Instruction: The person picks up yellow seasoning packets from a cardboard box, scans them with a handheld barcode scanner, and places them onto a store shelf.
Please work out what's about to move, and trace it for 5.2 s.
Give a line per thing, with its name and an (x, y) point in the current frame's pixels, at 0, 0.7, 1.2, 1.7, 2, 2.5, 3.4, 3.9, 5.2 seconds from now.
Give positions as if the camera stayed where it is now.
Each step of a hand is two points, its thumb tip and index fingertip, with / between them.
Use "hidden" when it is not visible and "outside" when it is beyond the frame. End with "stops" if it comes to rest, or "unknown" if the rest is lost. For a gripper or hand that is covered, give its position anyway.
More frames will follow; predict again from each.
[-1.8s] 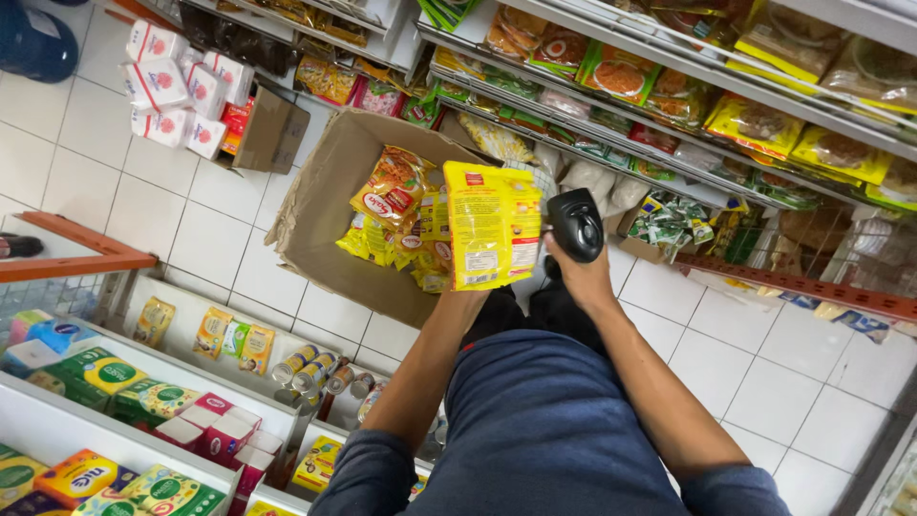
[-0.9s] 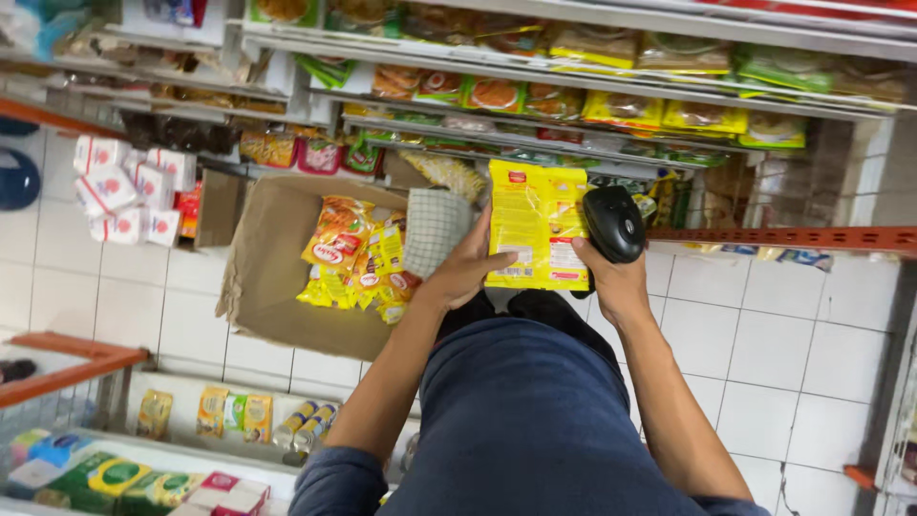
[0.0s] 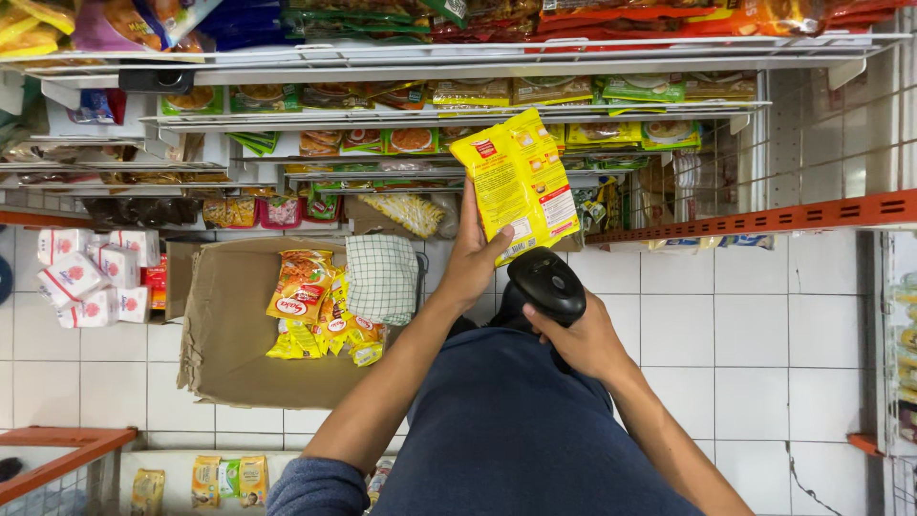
black handheld barcode scanner: (547, 285) (671, 246) (677, 216) (693, 209) (678, 199) (691, 204) (620, 142) (557, 22) outside
yellow Sasa seasoning packet: (516, 186) (611, 216) (574, 210) (572, 214) (560, 198) (609, 160) (484, 77) outside outside
left hand: (515, 231)/(477, 174) (579, 307)/(582, 236) (541, 206)/(543, 192) (543, 198)/(550, 174) (527, 181)/(532, 163) (563, 189)/(570, 145) (416, 95)/(380, 43) outside outside
right hand: (530, 311)/(538, 308) (633, 259)/(619, 210) (631, 239)/(645, 205) (626, 219)/(651, 201) (622, 218)/(647, 191) (624, 213)/(655, 193) (543, 164)/(574, 127) (472, 56)/(499, 14) outside

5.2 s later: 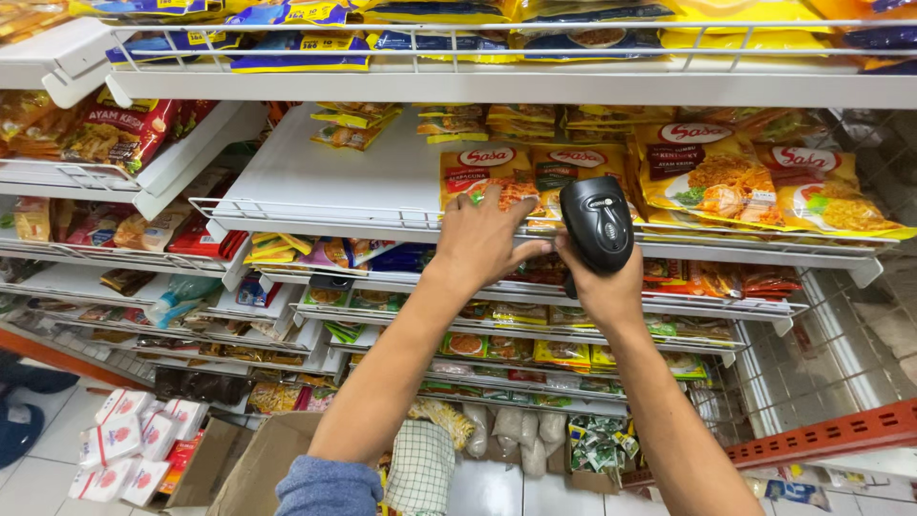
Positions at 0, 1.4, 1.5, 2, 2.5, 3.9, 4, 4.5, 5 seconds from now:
black handheld barcode scanner: (596, 224) (440, 452) (423, 466) (406, 475) (399, 474) (444, 403) (460, 398) (489, 391) (481, 400)
yellow Sasa seasoning packet: (326, 463) (326, 463) (326, 463) (326, 463) (326, 463) (419, 460) (434, 455) (464, 456) (462, 461)
left hand: (547, 250)/(530, 200) (432, 512)/(432, 512) (429, 509)/(428, 513) (393, 484)/(392, 485) (369, 481)/(370, 483) (374, 465)/(373, 453) (406, 453)/(401, 442) (443, 449)/(433, 441) (453, 471)/(443, 458)
right hand: (559, 241)/(568, 225) (438, 479)/(443, 476) (425, 494)/(431, 492) (402, 500)/(409, 499) (394, 493)/(400, 494) (434, 445)/(425, 408) (447, 442)/(438, 406) (474, 429)/(466, 399) (470, 437)/(463, 408)

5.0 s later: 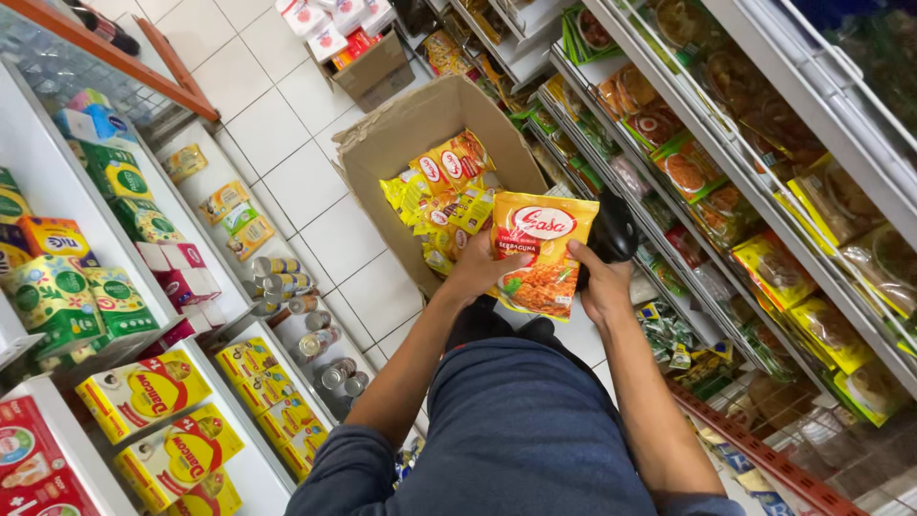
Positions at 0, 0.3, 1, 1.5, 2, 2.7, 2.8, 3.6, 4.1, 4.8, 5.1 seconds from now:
black handheld barcode scanner: (613, 229) (613, 228) (557, 233) (598, 243) (558, 262) (609, 241) (617, 233) (625, 268) (614, 246) (557, 244) (614, 274)
yellow Sasa seasoning packet: (539, 254) (535, 250) (470, 252) (471, 241) (527, 237) (546, 240) (552, 260) (550, 264) (486, 232) (481, 225) (515, 227)
white checkered cloth: (543, 220) (543, 220) (543, 220) (554, 235) (562, 188) (577, 226) (593, 200) (598, 277) (571, 257) (534, 256) (546, 257)
left hand: (525, 254)/(525, 235) (508, 228)/(512, 226) (455, 248)/(464, 238) (447, 234)/(463, 224) (521, 248)/(529, 223) (530, 243)/(548, 227) (551, 251)/(565, 237) (520, 223)/(545, 216) (437, 218)/(475, 207) (461, 224)/(473, 210) (511, 234)/(510, 214)
right hand: (570, 247)/(587, 216) (563, 246)/(586, 213) (524, 250)/(533, 242) (575, 255)/(583, 245) (542, 265)/(555, 240) (578, 255)/(604, 235) (585, 244)/(604, 226) (589, 276)/(599, 253) (581, 258)/(592, 248) (538, 260)/(542, 252) (589, 281)/(588, 270)

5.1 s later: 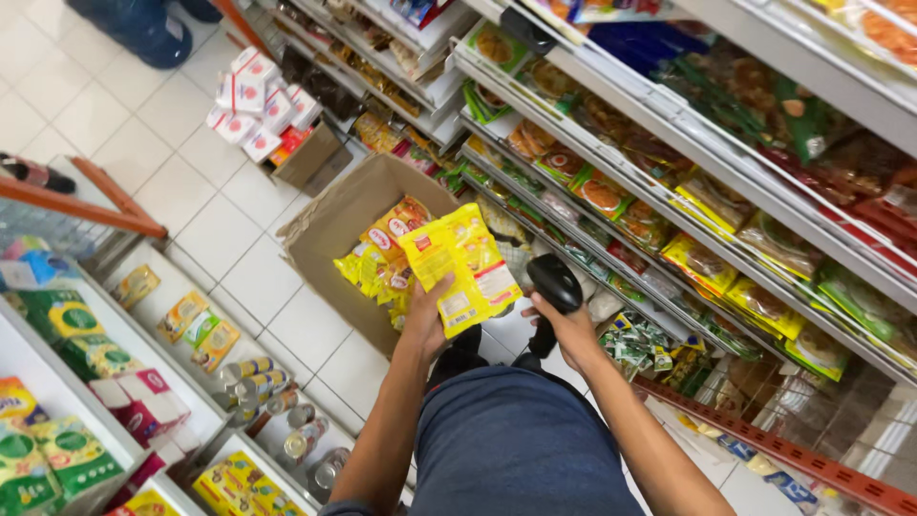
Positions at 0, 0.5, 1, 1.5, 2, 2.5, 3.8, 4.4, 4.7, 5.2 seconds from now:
black handheld barcode scanner: (555, 285) (673, 358) (710, 370) (648, 371) (690, 348) (777, 347) (826, 327) (831, 330) (842, 335) outside
yellow Sasa seasoning packet: (460, 268) (599, 282) (659, 259) (650, 254) (693, 291) (710, 302) (802, 236) (794, 232) (827, 230) outside
left hand: (453, 276)/(448, 258) (578, 308)/(580, 265) (628, 291)/(633, 244) (626, 285)/(626, 238) (649, 321)/(666, 284) (657, 289)/(664, 248) (752, 255)/(775, 194) (719, 255)/(759, 179) (731, 257)/(772, 174) (804, 282)/(862, 202)
right hand: (534, 298)/(532, 288) (635, 370)/(643, 349) (667, 376)/(677, 362) (617, 388)/(629, 376) (642, 347)/(663, 338) (738, 347)/(722, 300) (761, 302)/(794, 294) (759, 302)/(793, 294) (773, 302)/(798, 298) (866, 347)/(903, 343)

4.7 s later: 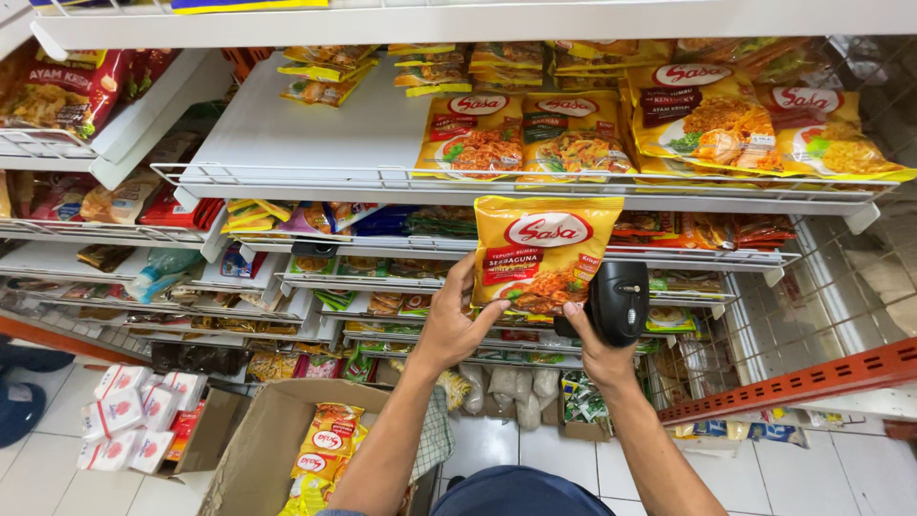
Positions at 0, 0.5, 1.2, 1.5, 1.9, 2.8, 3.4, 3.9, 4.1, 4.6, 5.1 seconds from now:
black handheld barcode scanner: (618, 301) (680, 308) (610, 234) (574, 206) (551, 185) (534, 188) (513, 202) (515, 294) (449, 362) (429, 439) (428, 448)
yellow Sasa seasoning packet: (542, 255) (600, 242) (504, 194) (473, 189) (465, 145) (470, 137) (468, 138) (469, 127) hidden hidden hidden
left hand: (505, 305)/(481, 250) (551, 292)/(532, 235) (472, 246)/(434, 214) (438, 231)/(421, 211) (420, 184)/(413, 171) (444, 186)/(429, 179) (467, 206)/(452, 168) (441, 309)/(433, 288) (422, 391)/(418, 380) (423, 480)/(426, 482) (434, 469)/(424, 478)
right hand: (569, 309)/(580, 296) (622, 302)/(634, 286) (555, 249)/(572, 233) (521, 220)/(538, 201) (508, 202)/(528, 181) (518, 212)/(532, 175) (518, 235)/(513, 175) (477, 307)/(483, 291) (438, 387)/(439, 378) (423, 459)/(427, 458) (424, 466)/(427, 465)

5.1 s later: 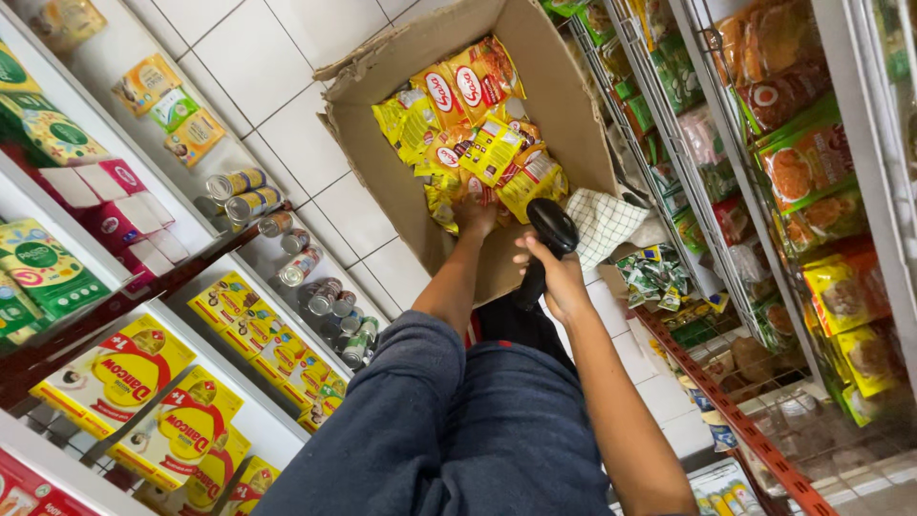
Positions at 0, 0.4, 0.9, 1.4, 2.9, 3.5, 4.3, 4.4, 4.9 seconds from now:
black handheld barcode scanner: (550, 231) (541, 203) (539, 178) (531, 171) (556, 191) (680, 279) (665, 307) (599, 313) (608, 276)
yellow Sasa seasoning packet: (481, 79) (481, 79) (481, 79) (470, 46) (498, 189) (598, 306) (614, 319) (600, 290) (534, 267)
white checkered cloth: (602, 225) (602, 225) (602, 225) (602, 225) (602, 225) (602, 225) (602, 225) (602, 225) (627, 253)
left hand: (494, 195)/(476, 187) (486, 145)/(477, 138) (491, 108)/(481, 103) (482, 73)/(482, 82) (471, 219)/(480, 212) (540, 261)/(547, 231) (551, 244)/(545, 228) (538, 244)/(545, 228) (500, 240)/(509, 218)
right hand: (531, 242)/(529, 236) (522, 215)/(518, 211) (521, 188)/(518, 186) (513, 179)/(512, 178) (525, 208)/(531, 196) (609, 290)/(642, 272) (606, 312)/(633, 288) (569, 324)/(592, 302) (588, 289)/(612, 272)

